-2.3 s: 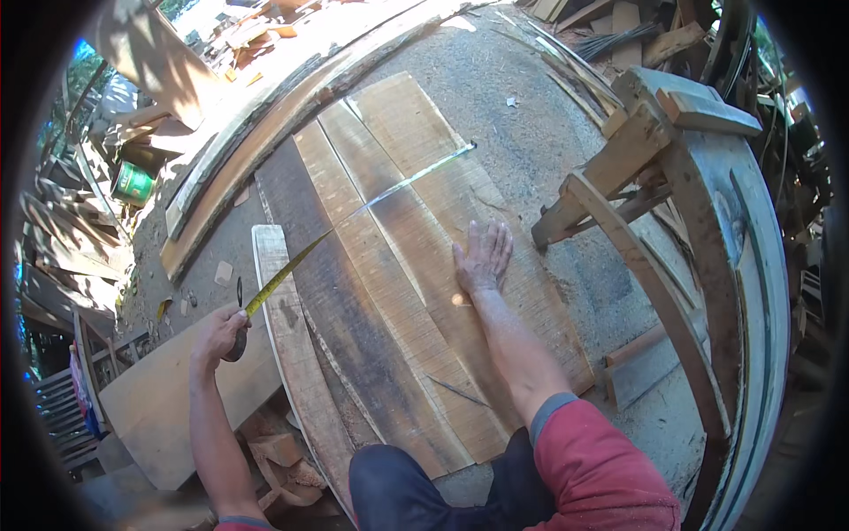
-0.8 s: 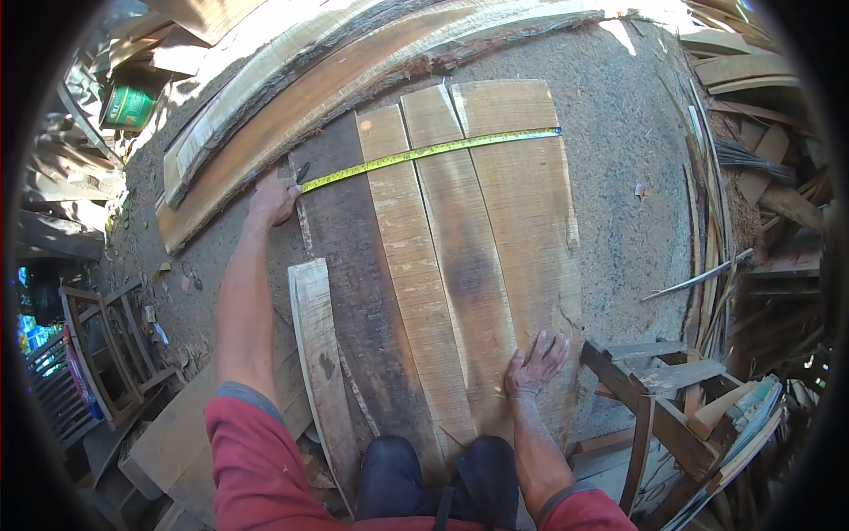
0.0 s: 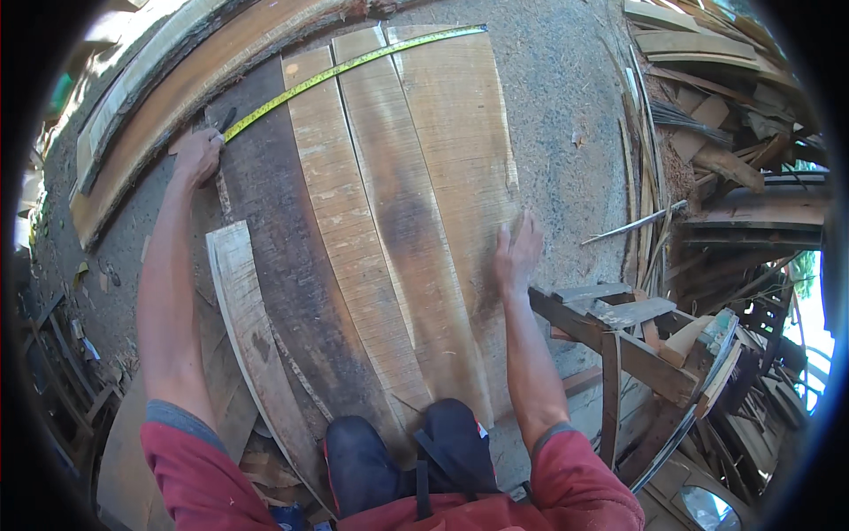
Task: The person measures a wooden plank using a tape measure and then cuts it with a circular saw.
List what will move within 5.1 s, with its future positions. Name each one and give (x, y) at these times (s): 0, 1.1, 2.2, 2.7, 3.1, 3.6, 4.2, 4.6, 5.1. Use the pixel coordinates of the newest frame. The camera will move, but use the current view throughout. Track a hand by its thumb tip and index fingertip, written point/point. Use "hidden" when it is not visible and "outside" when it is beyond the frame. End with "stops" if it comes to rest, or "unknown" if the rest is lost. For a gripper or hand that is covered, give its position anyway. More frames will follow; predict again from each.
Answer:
black tape measure with yellow blade: (211, 146) (192, 128) (366, 463) (392, 490) (426, 478) (475, 410) (496, 429) (504, 433) (494, 426)
narrow plank with one dark face: (261, 358) (261, 358) (261, 358) (261, 358) (261, 358) (249, 350) (268, 336) (295, 360) (305, 340)
left hand: (220, 138)/(218, 148) (202, 115)/(198, 121) (380, 450)/(383, 455) (420, 493)/(419, 481) outside/(440, 500) (318, 478)/(296, 472) (315, 456)/(293, 453) (323, 466)/(316, 459) (311, 407)/(324, 397)
right hand: (505, 228)/(530, 216) (477, 232)/(511, 217) (481, 303)/(507, 277) (472, 505)/(475, 479) (441, 529)/(434, 501) (478, 422)/(475, 411) (491, 441)/(495, 430) (500, 443)/(502, 430) (488, 438)/(489, 421)

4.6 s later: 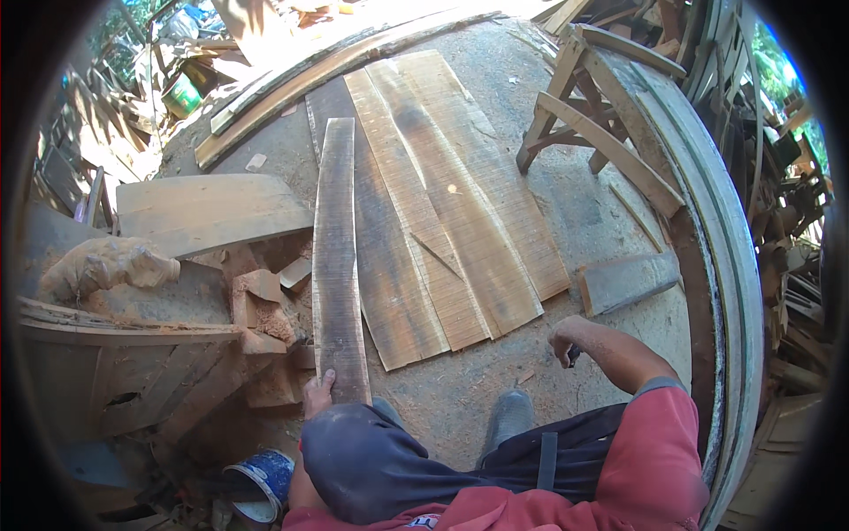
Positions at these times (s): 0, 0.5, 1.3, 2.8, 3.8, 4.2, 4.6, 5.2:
black tape measure with yellow blade: (572, 353) (552, 333) (547, 354) (564, 354) (588, 341) (602, 333) stops
narrow plank with one dark face: (337, 252) (349, 238) (348, 235) (344, 187) stops
left hand: (334, 369)/(332, 376) (338, 263)/(354, 269) (364, 311)/(361, 311) (378, 234)/(380, 224) (729, 195)/(718, 163) (719, 245)/(710, 223) (343, 524)/(322, 480) (516, 158)/(455, 182)
right hand: (570, 368)/(570, 355) (549, 350)/(546, 333) (545, 367)/(546, 356) (562, 358)/(576, 342) (698, 341)/(717, 291) (675, 348)/(697, 304) (653, 336)/(677, 290) (692, 297)/(688, 285)

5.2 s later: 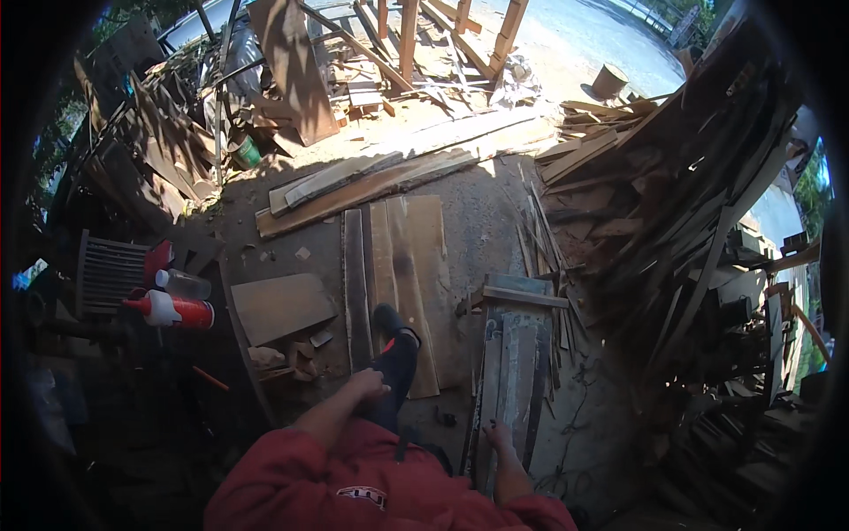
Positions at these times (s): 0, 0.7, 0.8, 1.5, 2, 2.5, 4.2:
long pale plank with bark edges: (365, 165) (365, 165) (365, 165) (365, 165) (375, 192) (361, 171) (502, 361)
left hand: (390, 391)/(381, 383) (354, 322)/(350, 325) (354, 324)/(352, 330) (329, 214)/(331, 221) (292, 234)/(289, 240) (298, 224)/(297, 228) (424, 290)/(415, 320)
right hand: (483, 427)/(493, 420) (436, 265)/(439, 263) (420, 239)/(424, 239) (388, 170)/(394, 172) (386, 155)/(389, 155) (390, 158)/(392, 157) (414, 274)/(377, 309)

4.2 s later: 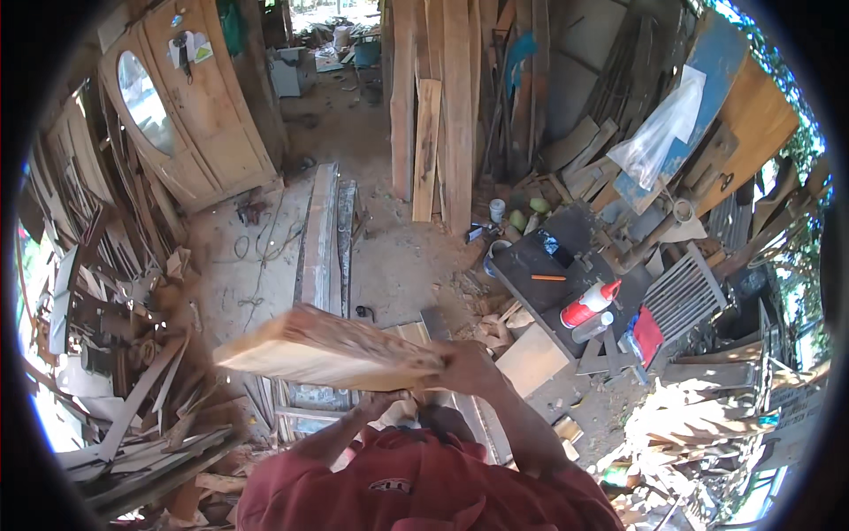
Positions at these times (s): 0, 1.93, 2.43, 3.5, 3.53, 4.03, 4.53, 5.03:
long pale plank with bark edges: (338, 356) (341, 229) (391, 237) (379, 237) (378, 238) (349, 264) (342, 270) (342, 270)
long weathered gray boards: (320, 239) (320, 239) (337, 298) (325, 285) (326, 285) (304, 323) (304, 322) (307, 307)
left hand: (409, 404)/(411, 380) (343, 194)/(338, 203) (386, 217)/(387, 221) (376, 235)/(378, 237) (374, 237)/(377, 239) (345, 256)/(355, 250) (427, 263)/(433, 264) (434, 186)/(437, 187)
right hand: (423, 390)/(442, 364) (301, 195)/(295, 206) (335, 176)/(327, 171) (318, 173)/(321, 167) (317, 176)/(320, 170) (298, 240)/(297, 241) (306, 218)/(298, 222) (356, 187)/(353, 193)

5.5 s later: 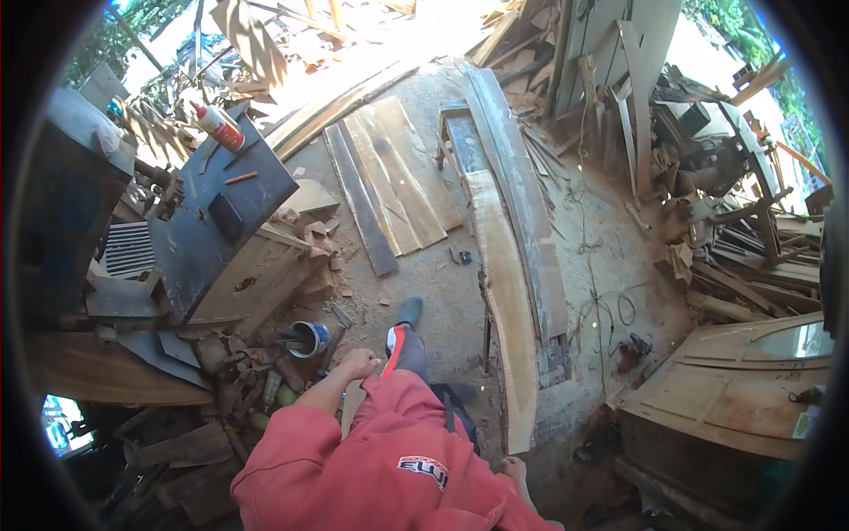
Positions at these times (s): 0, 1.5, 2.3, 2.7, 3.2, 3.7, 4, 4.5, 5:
black tape measure with yellow blade: (464, 258) (464, 258) (464, 258) (466, 260) (439, 319) (463, 394) (460, 410) (501, 351) (526, 340)
orange pencil: (240, 178) (454, 317) hidden hidden hidden hidden hidden hidden hidden
left hand: (380, 358)/(375, 358) (441, 335)/(442, 325) (411, 313)/(406, 304) (408, 305)/(402, 299) (426, 323)/(423, 322) (452, 396)/(447, 391) (444, 401)/(448, 400) (465, 297)/(470, 298) (455, 168)/(457, 164)
right hand: (504, 460)/(506, 458) (470, 309)/(456, 308) (451, 274)/(467, 278) (460, 269)/(475, 267) (422, 328)/(436, 326) (441, 400)/(457, 389) (449, 401)/(450, 403) (480, 360)/(482, 353) (505, 359)/(509, 354)

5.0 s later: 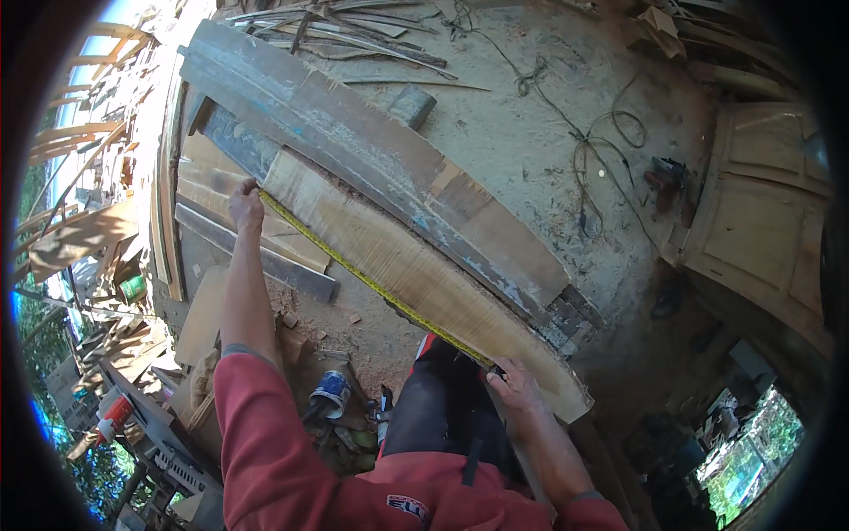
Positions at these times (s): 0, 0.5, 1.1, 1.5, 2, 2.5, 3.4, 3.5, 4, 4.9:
black tape measure with yellow blade: (497, 372) (520, 387) (591, 428) (596, 431) (587, 426) (589, 427) (592, 427) (597, 423) (617, 420) hidden
orange pencil: hidden hidden hidden hidden (562, 432) (563, 416) (563, 409) (563, 411) (546, 417) hidden
left hand: (256, 188)/(256, 178) (266, 173)/(256, 159) (568, 405)/(581, 401) (567, 415)/(573, 409) (567, 411)/(567, 403) (569, 411)/(569, 403) (574, 410)/(573, 403) (578, 408)/(576, 401) (595, 400)/(596, 398) (497, 456)/(500, 450)
right hand: (492, 378)/(496, 358) (511, 394)/(521, 378) (574, 425)/(584, 414) (579, 425)/(589, 415) (555, 442)/(562, 434) (547, 429)/(565, 421) (546, 425)/(565, 414) (545, 427)/(567, 415) (535, 430)/(551, 418) (486, 463)/(489, 443)

